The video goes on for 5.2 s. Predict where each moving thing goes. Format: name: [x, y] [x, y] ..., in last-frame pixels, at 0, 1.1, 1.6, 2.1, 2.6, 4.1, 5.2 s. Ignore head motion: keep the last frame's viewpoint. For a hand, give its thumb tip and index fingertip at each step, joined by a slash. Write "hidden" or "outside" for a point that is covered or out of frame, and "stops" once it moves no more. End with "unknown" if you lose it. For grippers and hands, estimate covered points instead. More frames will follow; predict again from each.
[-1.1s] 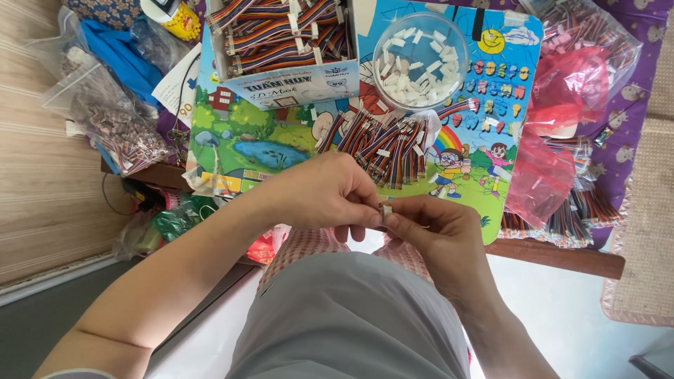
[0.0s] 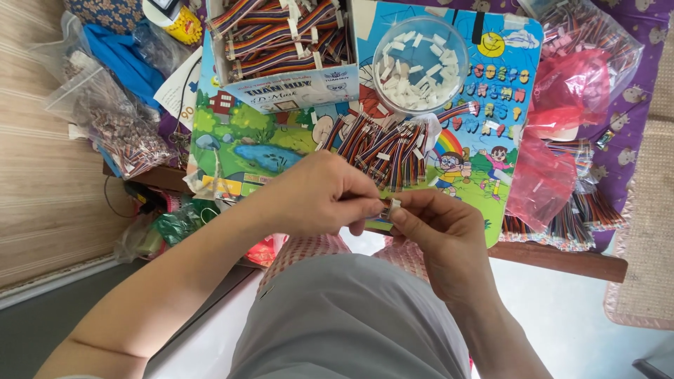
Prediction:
multicolored ribbon cable with white ends: [385, 207] [392, 191] [380, 175] [269, 22] hidden hidden hidden
multicolored ribbon cable: hidden hidden hidden hidden [328, 130] [390, 159] [378, 209]
handful of white plastic connectors: hidden hidden hidden hidden [402, 75] [414, 192] [457, 204]
left hand: [373, 205]/[377, 222] [384, 186]/[380, 188] [375, 170]/[371, 171] [296, 44]/[291, 34] [323, 147]/[318, 145] [380, 178]/[393, 164] [408, 203]/[412, 205]
right hand: [393, 209]/[393, 199] [402, 197]/[398, 186] [390, 181]/[385, 170] [394, 88]/[417, 77] [395, 71]/[408, 84] [381, 175]/[387, 197] [429, 171]/[406, 174]

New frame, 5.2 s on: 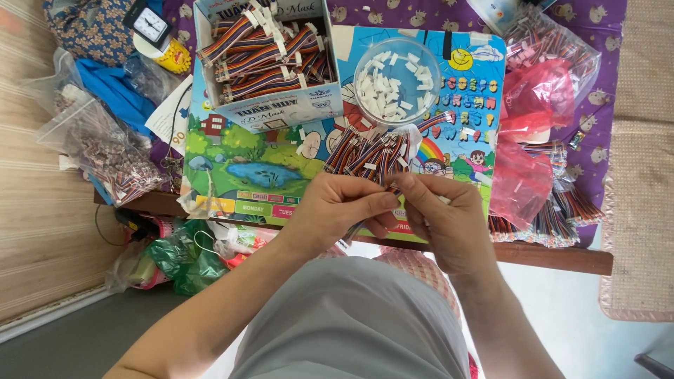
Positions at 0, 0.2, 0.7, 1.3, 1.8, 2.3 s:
multicolored ribbon cable: [366, 211] [358, 199] [370, 214] [373, 224] [378, 229] [374, 231]
handful of white plastic connectors: [438, 201] [417, 211] [416, 217] [424, 217] [428, 218] [429, 223]
left hand: [393, 202]/[398, 205] [375, 194]/[383, 197] [370, 222]/[379, 220] [371, 229]/[384, 226] [374, 236]/[388, 234] [370, 234]/[367, 248]
right hand: [410, 172]/[390, 177] [414, 191]/[395, 177] [386, 212]/[384, 200] [389, 227]/[385, 209] [391, 235]/[386, 208] [394, 235]/[384, 220]

